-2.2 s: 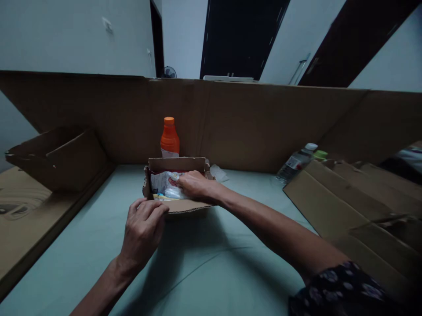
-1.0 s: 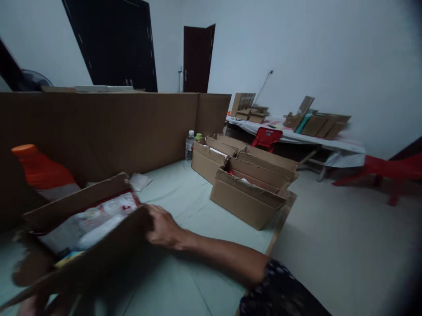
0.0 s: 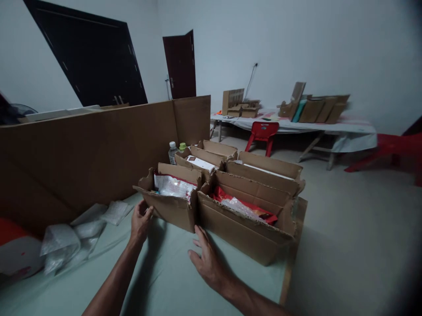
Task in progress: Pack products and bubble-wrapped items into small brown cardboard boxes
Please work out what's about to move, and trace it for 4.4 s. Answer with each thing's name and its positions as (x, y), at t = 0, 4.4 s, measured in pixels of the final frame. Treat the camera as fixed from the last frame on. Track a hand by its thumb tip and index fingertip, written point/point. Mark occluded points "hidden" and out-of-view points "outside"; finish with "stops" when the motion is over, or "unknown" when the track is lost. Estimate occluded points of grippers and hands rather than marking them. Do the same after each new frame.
small cardboard box with white packets: (170, 198) (178, 188)
left hand: (153, 205)/(148, 199) (206, 272)/(203, 257)
right hand: (192, 251)/(193, 226) (283, 187)/(275, 187)

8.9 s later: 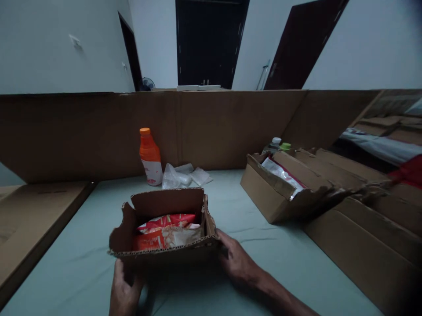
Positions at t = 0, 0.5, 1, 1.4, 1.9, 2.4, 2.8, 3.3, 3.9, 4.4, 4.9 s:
clear bubble wrap sheet: (201, 176) (198, 176) (224, 254) (239, 292) (243, 290) (262, 309) (254, 301) (241, 278) (237, 287) outside outside
right hand: (215, 249)/(202, 230) (199, 183)/(199, 180) (244, 270)/(233, 263) (260, 295)/(249, 274) (256, 276)/(253, 279) outside outside/(271, 309) (258, 296)/(256, 272) (253, 291)/(248, 288) outside (270, 284)/(258, 267)

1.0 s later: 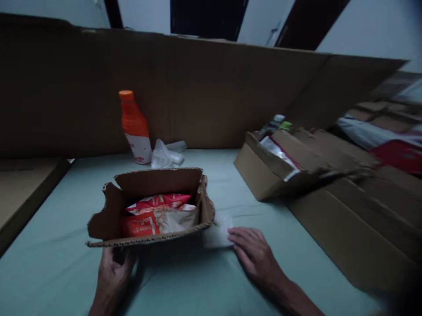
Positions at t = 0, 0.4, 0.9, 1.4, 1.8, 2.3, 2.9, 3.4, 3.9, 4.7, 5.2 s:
clear bubble wrap sheet: (218, 232) (232, 265) (236, 264) (259, 288) (249, 278) (233, 252) (231, 262) outside (252, 313) (242, 307) (251, 315)
right hand: (235, 243)/(225, 238) (248, 263)/(240, 247) (246, 249)/(243, 251) (277, 286)/(273, 291) (261, 295)/(261, 279) (246, 264)/(245, 244) (243, 262)/(238, 259) outside (259, 255)/(249, 240) (248, 250)/(237, 240) outside

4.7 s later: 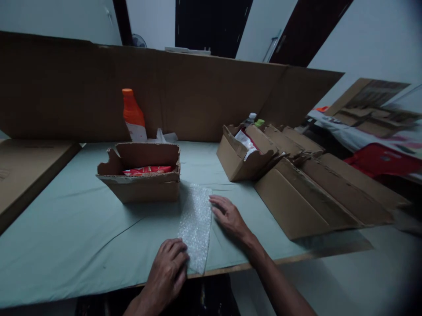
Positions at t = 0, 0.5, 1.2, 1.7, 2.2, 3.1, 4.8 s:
clear bubble wrap sheet: (195, 228) (197, 226) (202, 219) (201, 216) (202, 224) (196, 229) (190, 236)
left hand: (179, 263)/(190, 261) (180, 255)/(186, 256) (186, 235)/(184, 217) (186, 244)/(190, 224) (187, 237)/(190, 221) (181, 241)/(175, 224) (137, 199)/(130, 180)
right hand: (211, 206)/(204, 200) (214, 269)/(203, 238) (220, 241)/(219, 228) (208, 243)/(202, 240) (212, 250)/(205, 238) (206, 241)/(201, 238) (200, 240)/(197, 236)

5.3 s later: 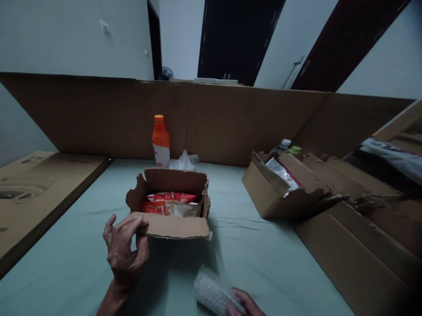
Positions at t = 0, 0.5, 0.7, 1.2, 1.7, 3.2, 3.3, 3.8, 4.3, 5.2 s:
small cardboard box with red snack packets: (170, 206) (171, 207) (169, 207) (170, 207) (170, 207) (168, 206) (167, 207) (172, 201) (181, 205) (188, 256)
clear bubble wrap sheet: (209, 262) (202, 222) (199, 205) (159, 205) (161, 209) (175, 208) stops
left hand: (142, 229)/(145, 218) (139, 234)/(139, 221) (138, 235)/(139, 221) (137, 234)/(138, 221) (137, 234)/(139, 221) (137, 224)/(129, 207) (136, 213)/(113, 197) (137, 204)/(125, 195) (149, 213)/(145, 198) (138, 264)/(133, 233)

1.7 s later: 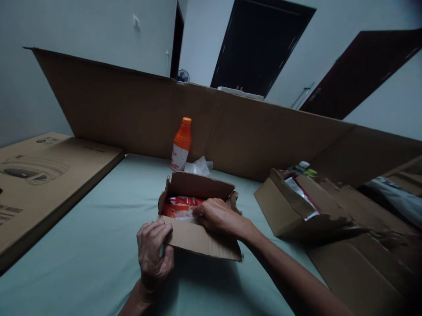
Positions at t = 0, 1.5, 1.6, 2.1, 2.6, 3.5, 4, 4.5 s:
small cardboard box with red snack packets: (199, 216) (203, 216) (202, 217) (197, 209) (208, 215) (219, 272) (217, 274) (230, 281)
clear bubble wrap sheet: (188, 216) (211, 219) stops
left hand: (165, 240)/(172, 228) (167, 229)/(166, 212) (169, 219)/(152, 200) (163, 208)/(147, 195) (176, 219)/(167, 201) (172, 275)/(158, 238) unknown
right hand: (204, 218)/(200, 223) (254, 270)/(245, 260) (247, 270)/(238, 259) (216, 243)/(223, 218) (232, 238)/(229, 224) (250, 314)/(257, 262) (248, 315)/(261, 253) outside/(287, 274)

